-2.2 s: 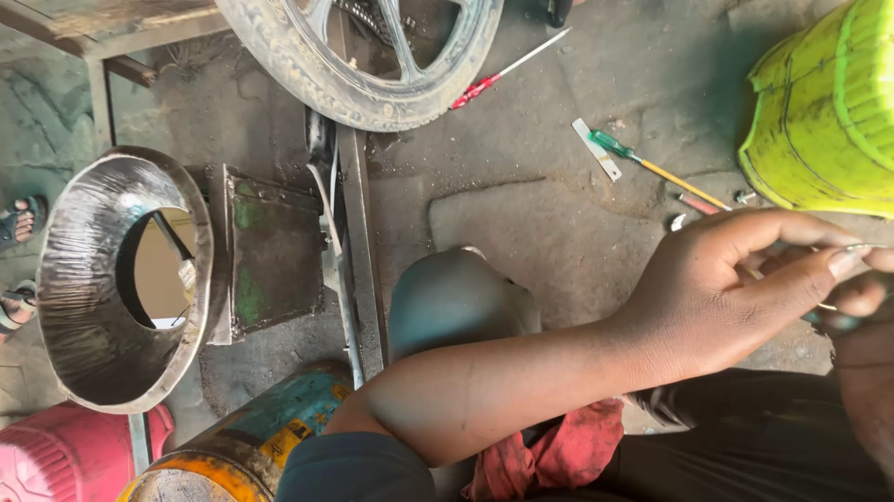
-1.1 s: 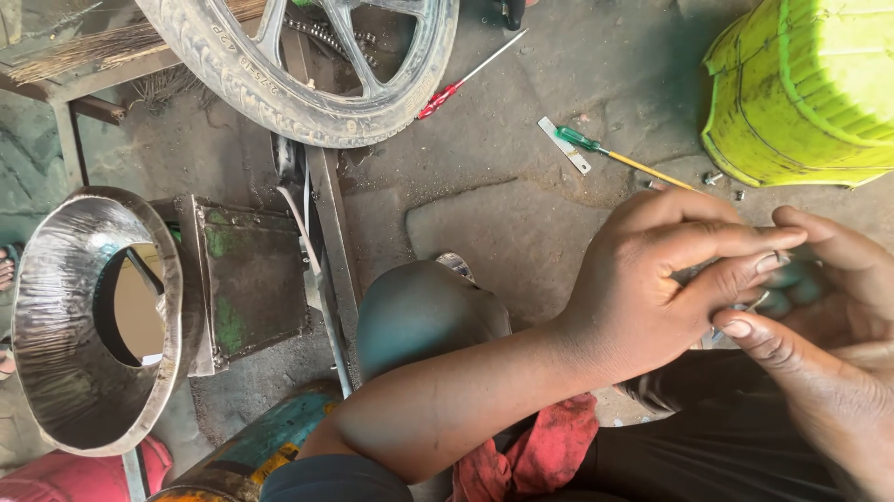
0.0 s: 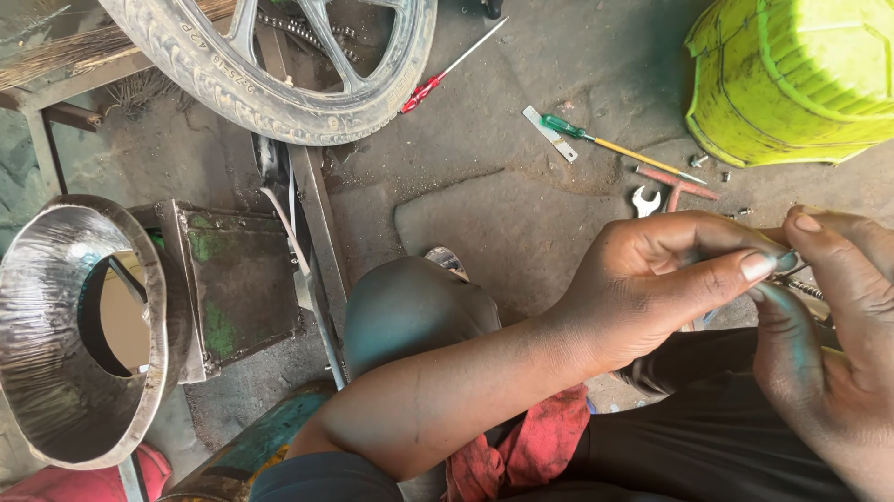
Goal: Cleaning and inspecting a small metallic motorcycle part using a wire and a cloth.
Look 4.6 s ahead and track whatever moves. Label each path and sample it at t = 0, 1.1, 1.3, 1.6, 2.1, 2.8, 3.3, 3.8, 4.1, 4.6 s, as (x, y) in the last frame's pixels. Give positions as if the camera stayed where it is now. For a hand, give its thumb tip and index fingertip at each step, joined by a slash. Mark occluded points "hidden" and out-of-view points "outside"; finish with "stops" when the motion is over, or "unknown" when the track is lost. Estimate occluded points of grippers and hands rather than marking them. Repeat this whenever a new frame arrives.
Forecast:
left hand: (753, 270)/(767, 273) (746, 259)/(751, 250) (743, 259)/(757, 239) (744, 258)/(756, 241) (745, 258)/(760, 239) (750, 261)/(765, 241) (754, 263)/(766, 242) (754, 258)/(764, 241) (750, 260)/(761, 239) (749, 257)/(748, 246)
right hand: (757, 275)/(806, 236) (750, 277)/(815, 208) (752, 274)/(822, 207) (743, 272)/(795, 195) stops

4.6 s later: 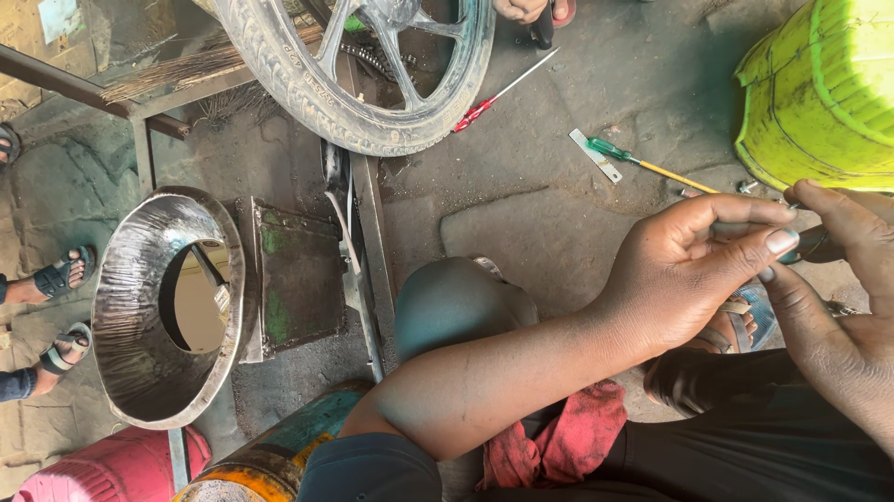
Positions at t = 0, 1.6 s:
thin curved metal wire: (814, 248) (792, 222)

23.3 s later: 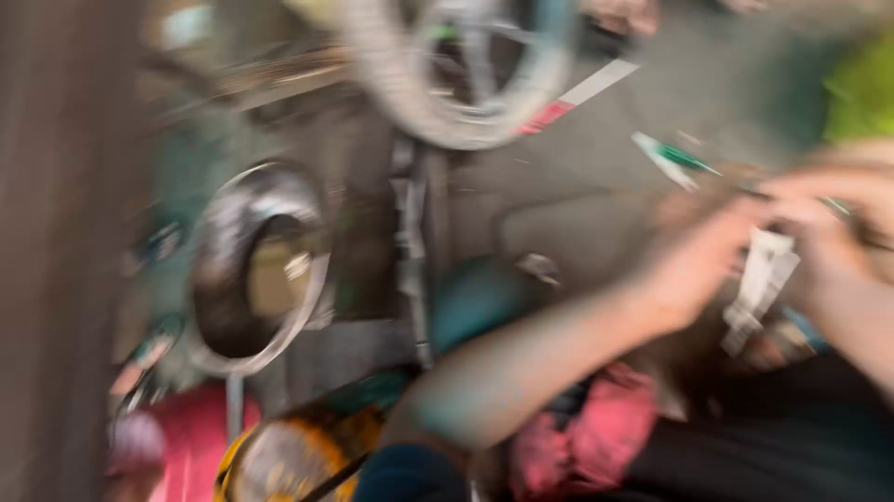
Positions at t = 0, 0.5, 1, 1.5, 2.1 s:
left hand: (734, 200)/(741, 210) (859, 284)/(833, 292) (890, 313)/(862, 315) outside/(866, 311) outside/(864, 315)
right hand: (780, 209)/(781, 193) (877, 337)/(886, 305) outside outside outside

